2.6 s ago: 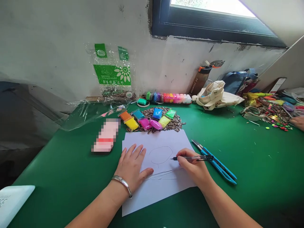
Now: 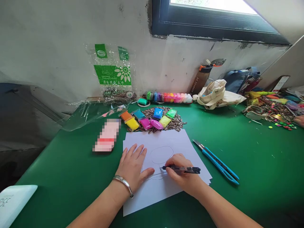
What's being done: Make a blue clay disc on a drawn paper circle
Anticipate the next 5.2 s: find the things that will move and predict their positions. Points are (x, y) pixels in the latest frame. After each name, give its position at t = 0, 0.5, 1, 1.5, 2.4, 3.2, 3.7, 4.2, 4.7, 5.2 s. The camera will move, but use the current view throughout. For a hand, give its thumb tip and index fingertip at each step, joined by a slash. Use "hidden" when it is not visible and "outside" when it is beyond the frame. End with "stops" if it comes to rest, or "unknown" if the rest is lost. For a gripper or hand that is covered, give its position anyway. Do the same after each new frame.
black pen: (181, 169) (181, 169) (190, 160) (188, 160) (191, 160) (179, 167) (180, 167) (183, 163) (171, 159) (167, 161)
right hand: (168, 168)/(166, 169) (168, 168)/(166, 170) (177, 160)/(176, 163) (176, 159)/(174, 162) (177, 159)/(175, 163) (167, 164)/(164, 166) (168, 167)/(166, 170) (169, 161)/(167, 164) (160, 158)/(156, 159) (157, 158)/(154, 158)

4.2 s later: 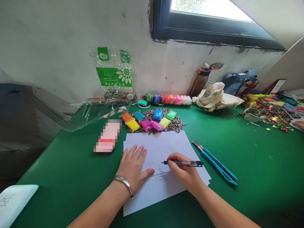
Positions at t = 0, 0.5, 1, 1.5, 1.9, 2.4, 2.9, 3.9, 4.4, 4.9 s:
black pen: (183, 163) (166, 162) (160, 158) (161, 156) (161, 158) (160, 160) (164, 157) (197, 150) (194, 148) (195, 146)
left hand: (151, 169)/(148, 151) (151, 169)/(148, 151) (150, 169)/(148, 152) (150, 169)/(148, 152) (151, 169)/(147, 152) (150, 168)/(147, 152) (151, 169)/(147, 152) (149, 169)/(148, 152) (146, 167)/(148, 153) (143, 162)/(148, 154)
right hand: (169, 161)/(167, 164) (160, 158)/(157, 159) (157, 158)/(154, 158) (156, 158)/(154, 158) (155, 161)/(152, 162) (154, 163)/(151, 164) (159, 161)/(157, 164) (180, 143)/(175, 137) (196, 147)/(180, 137) (195, 143)/(180, 132)

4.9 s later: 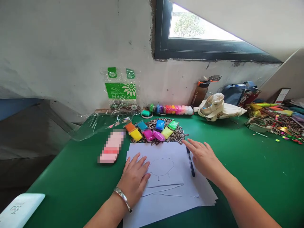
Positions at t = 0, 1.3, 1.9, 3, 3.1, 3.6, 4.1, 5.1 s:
blue clay packet: (160, 125) (159, 126) (158, 136) (148, 162) (149, 162) (147, 166) (148, 170) (147, 169)
left hand: (146, 173)/(151, 164) (144, 169)/(148, 163) (145, 157)/(144, 149) (155, 164)/(155, 160) (155, 162)/(155, 159) (152, 160)/(153, 163) (153, 165)/(154, 169) (151, 162)/(152, 165)
right hand: (198, 155)/(182, 142) (160, 128)/(158, 121) (156, 140)/(158, 125) (153, 156)/(156, 157) (154, 154)/(157, 157) (152, 159)/(154, 164) (152, 163)/(153, 166) (153, 165)/(157, 171)

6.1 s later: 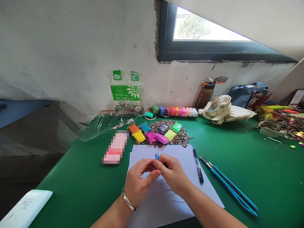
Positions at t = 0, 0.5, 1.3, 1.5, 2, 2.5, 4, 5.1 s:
left hand: (159, 171)/(158, 163) (153, 166)/(155, 159) (153, 165)/(157, 160) (154, 165)/(156, 160) (153, 165)/(155, 160) (153, 165)/(155, 161) (152, 166)/(157, 162) (150, 168)/(156, 169)
right hand: (155, 161)/(163, 170) (154, 160)/(153, 167) (155, 160)/(156, 163) (155, 160)/(156, 162) (154, 161)/(155, 163) (155, 160)/(156, 163) (155, 164)/(155, 166) (153, 164)/(156, 171)

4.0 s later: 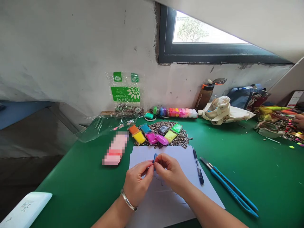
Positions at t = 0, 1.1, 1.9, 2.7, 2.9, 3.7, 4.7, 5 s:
left hand: (153, 167)/(157, 163) (151, 168)/(157, 170) (150, 170)/(151, 179) (154, 164)/(153, 173) (151, 158)/(147, 150) (151, 153)/(150, 161) (159, 160)/(154, 158) (158, 157)/(153, 155)
right hand: (156, 165)/(155, 167) (154, 165)/(157, 172) (156, 170)/(160, 175) (159, 165)/(156, 167) (160, 164)/(153, 163) (160, 162)/(155, 159) (158, 163)/(153, 163) (162, 163)/(154, 160)

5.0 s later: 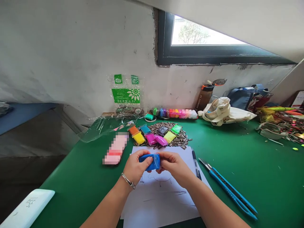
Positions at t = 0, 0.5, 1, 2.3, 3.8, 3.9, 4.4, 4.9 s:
left hand: (156, 157)/(152, 155) (155, 164)/(151, 159) (157, 167)/(154, 163) (150, 158)/(150, 159) (155, 161)/(150, 158) (154, 159)/(149, 157) (155, 160)/(149, 155) (154, 166)/(154, 155)
right hand: (160, 164)/(152, 160) (157, 165)/(150, 162) (156, 163)/(152, 162) (156, 167)/(153, 161) (157, 170)/(154, 169) (155, 168)/(155, 165) (158, 164)/(156, 163) (161, 165)/(156, 161)

